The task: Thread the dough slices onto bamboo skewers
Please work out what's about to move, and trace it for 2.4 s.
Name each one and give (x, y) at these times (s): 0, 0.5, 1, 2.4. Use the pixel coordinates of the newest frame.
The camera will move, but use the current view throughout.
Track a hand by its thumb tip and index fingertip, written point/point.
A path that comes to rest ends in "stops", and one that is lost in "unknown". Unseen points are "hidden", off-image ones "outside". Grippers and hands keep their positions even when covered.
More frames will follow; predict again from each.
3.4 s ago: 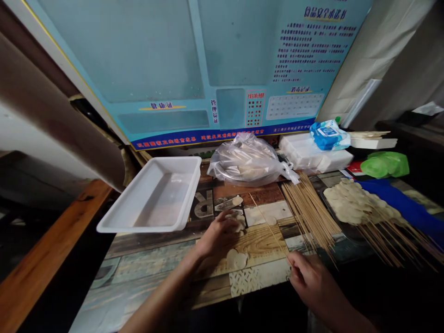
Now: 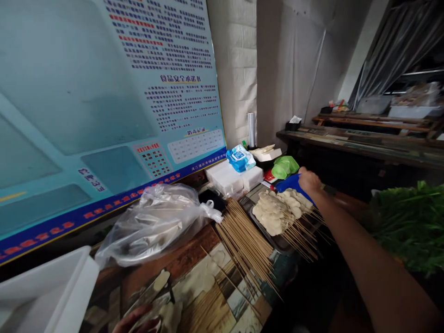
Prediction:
blue cloth: (292, 185) hidden hidden outside

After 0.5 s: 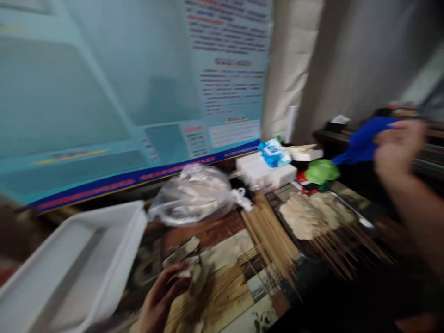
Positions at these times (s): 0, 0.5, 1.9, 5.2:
blue cloth: hidden hidden (146, 284) (142, 271)
left hand: (186, 279)/(185, 270) outside/(115, 325) (156, 302)/(158, 274) (137, 309)/(155, 290)

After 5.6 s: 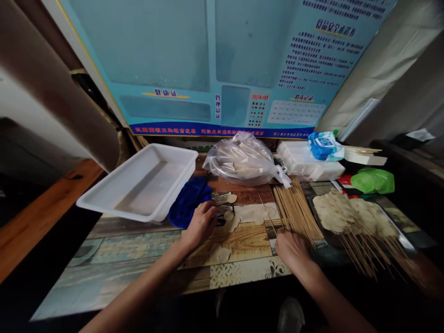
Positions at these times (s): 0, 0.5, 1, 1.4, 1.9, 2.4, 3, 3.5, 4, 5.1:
bamboo skewer: (269, 218) (269, 218) (263, 223) (245, 238) (245, 235) (244, 234) (244, 234) (256, 224) (249, 235) (247, 231)
pale dough slice: (232, 222) (233, 224) (259, 216) (240, 230) (241, 229) (241, 229) hidden hidden hidden hidden
pale dough slice: hidden hidden (230, 208) (222, 200) (224, 199) (226, 201) (237, 216) (251, 213) (242, 223) hidden
left hand: (214, 216)/(220, 213) (230, 224)/(227, 226) (229, 205)/(229, 206) (219, 199)/(222, 199) (222, 203)/(225, 200) (224, 206)/(227, 203) (233, 214)/(234, 207) (233, 202)/(235, 200) (229, 201)/(228, 201) (229, 204)/(230, 201)
right hand: (281, 240)/(280, 242) (280, 241)/(280, 241) (278, 251)/(270, 252) (264, 261)/(254, 264) (265, 258)/(255, 262) (262, 257)/(253, 255) (261, 257)/(251, 258) (273, 254)/(264, 253) (269, 264)/(259, 265) (265, 255)/(256, 255)

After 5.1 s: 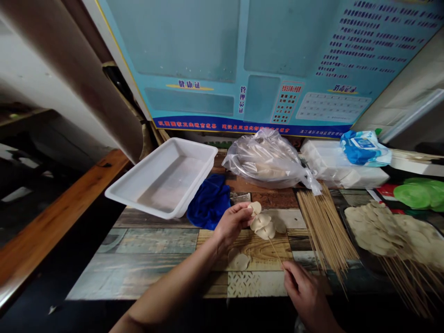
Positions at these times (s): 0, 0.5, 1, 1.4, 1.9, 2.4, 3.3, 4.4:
small round dough slice: (255, 208) (254, 208) (264, 221) hidden hidden hidden hidden hidden
pale dough slice: hidden hidden hidden (247, 202) (250, 204) (252, 206) (253, 208) (257, 217)
left hand: (253, 209)/(252, 205) (253, 210)/(251, 203) (258, 214)/(258, 215) (244, 202)/(241, 203) (251, 207)/(250, 208) (252, 208)/(249, 208) (250, 208)/(248, 208) (261, 217)/(258, 217)
right hand: (291, 271)/(280, 269) (290, 274)/(279, 271) (291, 275)/(279, 274) (290, 278)/(279, 278) (291, 277)/(279, 278) (293, 273)/(282, 270) stops

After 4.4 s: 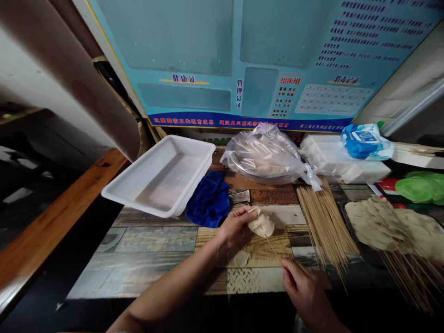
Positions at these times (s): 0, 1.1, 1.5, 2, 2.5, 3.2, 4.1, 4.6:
bamboo skewer: (267, 237) (269, 245) (277, 243) (278, 239) (269, 243) (266, 241) stops
pale dough slice: (255, 215) (265, 229) (269, 226) (272, 225) (263, 228) hidden hidden hidden
pale dough slice: hidden hidden (236, 259) (235, 256) (248, 205) (249, 205) (248, 206) (256, 216)
left hand: (260, 214)/(257, 214) (266, 223)/(270, 227) (251, 213)/(254, 215) (234, 251)/(237, 249) (246, 202)/(242, 202) (248, 210)/(250, 207) (245, 207)/(242, 207) (254, 215)/(252, 215)
right hand: (290, 269)/(277, 266) (286, 271)/(277, 275) (294, 271)/(283, 272) (295, 273)/(285, 272) (290, 277)/(280, 280) (286, 272)/(276, 275) (285, 267)/(276, 267) (285, 265)/(276, 267)

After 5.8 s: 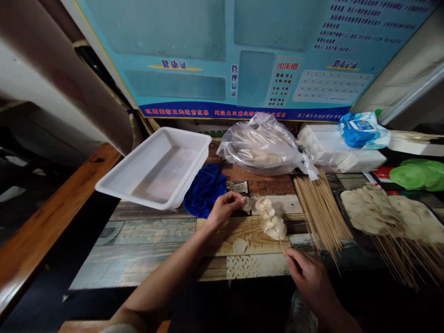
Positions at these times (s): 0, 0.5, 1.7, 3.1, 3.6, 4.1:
bamboo skewer: (274, 226) (263, 228) (263, 227) (260, 229) (263, 228) (424, 215)
pale dough slice: (264, 207) (254, 211) (252, 209) hidden hidden hidden
pale dough slice: (246, 203) (241, 197) (244, 198) (246, 202) (249, 204) (412, 181)
left hand: (246, 201)/(243, 202) (240, 194)/(236, 197) (244, 198)/(240, 198) (247, 200)/(250, 200) (251, 204)/(252, 204) (252, 207)/(249, 200)
right hand: (292, 256)/(283, 257) (284, 259)/(275, 261) (282, 256)/(274, 257) (280, 255)/(272, 259) (283, 258)/(273, 260) (436, 243)/(424, 246)

